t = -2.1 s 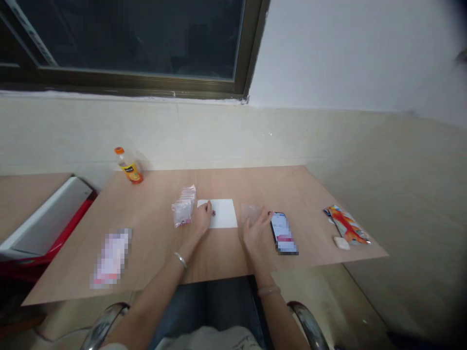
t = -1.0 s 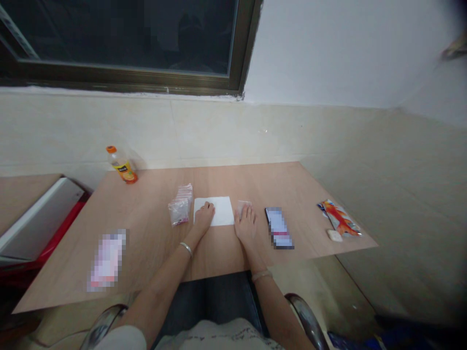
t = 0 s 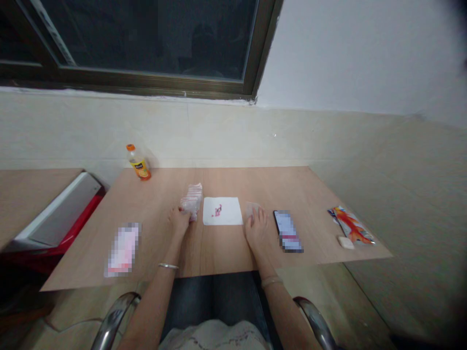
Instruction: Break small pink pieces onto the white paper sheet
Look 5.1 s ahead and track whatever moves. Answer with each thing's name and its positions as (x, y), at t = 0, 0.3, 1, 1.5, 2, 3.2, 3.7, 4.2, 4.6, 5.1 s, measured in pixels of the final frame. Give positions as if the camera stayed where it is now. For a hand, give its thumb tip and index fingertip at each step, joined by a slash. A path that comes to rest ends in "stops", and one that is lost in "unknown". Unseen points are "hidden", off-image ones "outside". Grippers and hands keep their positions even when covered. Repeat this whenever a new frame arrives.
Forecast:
small clear zip bag: (188, 207) (188, 206) (214, 236) (215, 237) (211, 232) (235, 224) (232, 225) (253, 216) (254, 208) (254, 206)
left hand: (191, 213)/(184, 210) (190, 210)/(192, 207) (216, 242)/(217, 223) (218, 236)/(214, 236) (205, 224)/(206, 228) (209, 219)/(221, 221) unknown
right hand: (252, 218)/(254, 209) (241, 218)/(238, 218) (218, 232)/(215, 236) (216, 229)/(214, 234) (208, 232)/(211, 237) (226, 221)/(241, 212) (217, 225)/(242, 211) (243, 215)/(270, 210) (250, 215)/(264, 206) (245, 214)/(252, 204)

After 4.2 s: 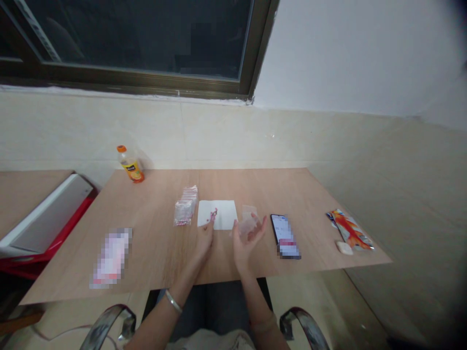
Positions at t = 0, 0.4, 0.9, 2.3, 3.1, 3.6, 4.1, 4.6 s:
small clear zip bag: (247, 227) (250, 214) (249, 212) (253, 221) stops
small clear zip bag: (183, 213) (183, 213) (183, 213) (183, 211) (213, 237) (208, 241) (210, 237) (209, 234)
left hand: (214, 216)/(218, 222) (212, 203)/(212, 212) (212, 207)/(213, 211) (175, 205)/(172, 207) (210, 237)/(212, 228) (207, 234)/(209, 240) (206, 233)/(209, 235) (203, 231)/(202, 227)
right hand: (238, 223)/(266, 217) (246, 220)/(260, 211) (241, 219)/(249, 208) (251, 223)/(262, 215) (217, 229)/(212, 230) (210, 235)/(208, 239) stops

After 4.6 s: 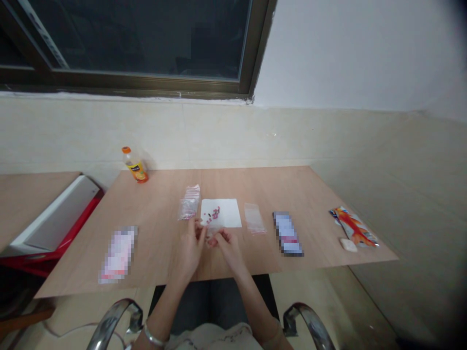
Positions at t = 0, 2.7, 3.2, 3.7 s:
small clear zip bag: (212, 230) (252, 229) (253, 212) (252, 211)
left hand: (205, 228)/(205, 224) (215, 211)/(214, 219) (230, 215)/(229, 215) (229, 216)/(228, 214)
right hand: (213, 232)/(212, 237) (248, 227)/(262, 223) (249, 217)/(264, 209) (242, 218)/(249, 209)

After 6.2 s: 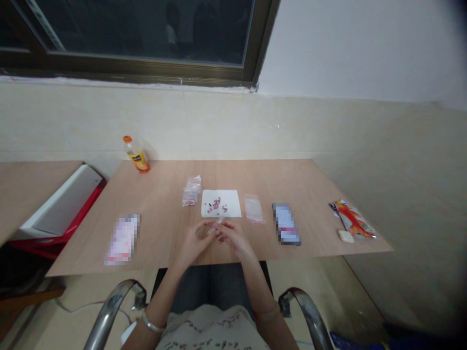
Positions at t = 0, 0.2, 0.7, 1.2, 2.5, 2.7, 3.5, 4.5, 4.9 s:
small clear zip bag: (217, 228) (217, 228) (213, 228) (211, 228) (212, 224) (215, 223) (226, 217) (244, 215) (253, 202)
handful of small pink pieces: hidden hidden hidden hidden hidden hidden hidden (221, 229) (214, 202)
left hand: (216, 231)/(217, 223) (215, 228)/(216, 225) (209, 226)/(211, 228) (207, 229)/(208, 234) (206, 221)/(205, 223) (209, 224)/(215, 224) (217, 233)/(230, 228) (226, 219)/(228, 221) (214, 201)/(216, 210)
right hand: (215, 225)/(215, 228) (216, 223)/(214, 228) (212, 223)/(209, 228) (210, 228)/(208, 234) (212, 224)/(213, 231) (216, 222)/(214, 229) (227, 209)/(222, 211) (233, 211)/(257, 205) (251, 205)/(266, 199)

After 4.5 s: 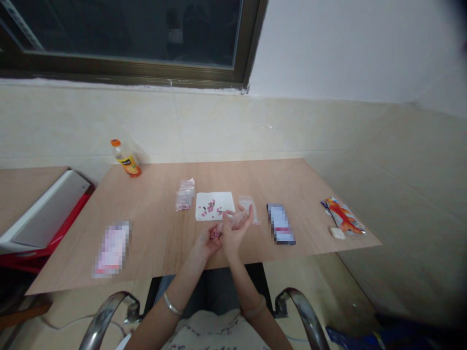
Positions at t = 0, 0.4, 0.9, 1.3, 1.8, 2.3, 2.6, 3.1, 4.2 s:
small clear zip bag: (238, 219) (247, 204) (246, 201) (245, 201) (246, 202) (247, 209) stops
small clear zip bag: (184, 200) (184, 200) (184, 200) (184, 200) (184, 200) (182, 197) (183, 201) (200, 238) (205, 236)
handful of small pink pieces: (215, 233) (208, 205) hidden hidden hidden (209, 207) stops
left hand: (221, 223)/(223, 225) (208, 204)/(210, 213) (215, 205)/(214, 206) (215, 205)/(214, 205) (213, 203)/(213, 205) (181, 199)/(174, 194) (177, 201)/(177, 198) (193, 235)/(196, 234) (200, 235)/(202, 237)
right hand: (227, 214)/(251, 207) (245, 207)/(260, 200) (239, 207)/(247, 198) (237, 207)/(247, 198) (236, 207)/(247, 199) (253, 212)/(255, 204) (236, 215)/(230, 212) (199, 226)/(196, 234) (203, 236)/(201, 239)

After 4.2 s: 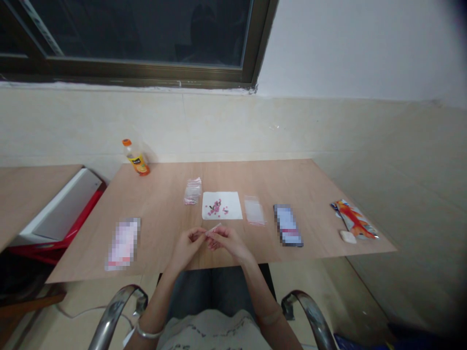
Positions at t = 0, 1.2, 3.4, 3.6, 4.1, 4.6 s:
small clear zip bag: (212, 234) (218, 230) (256, 210) (253, 204) stops
left hand: (207, 233)/(209, 235) (213, 233)/(216, 231) (223, 202)/(226, 214) (236, 199)/(232, 206) (233, 206)/(232, 207) (233, 204)/(232, 206)
right hand: (210, 234)/(208, 237) (216, 231)/(212, 237) (250, 211)/(273, 207) (254, 207)/(270, 201) (248, 209)/(260, 202) (248, 211)/(259, 203)

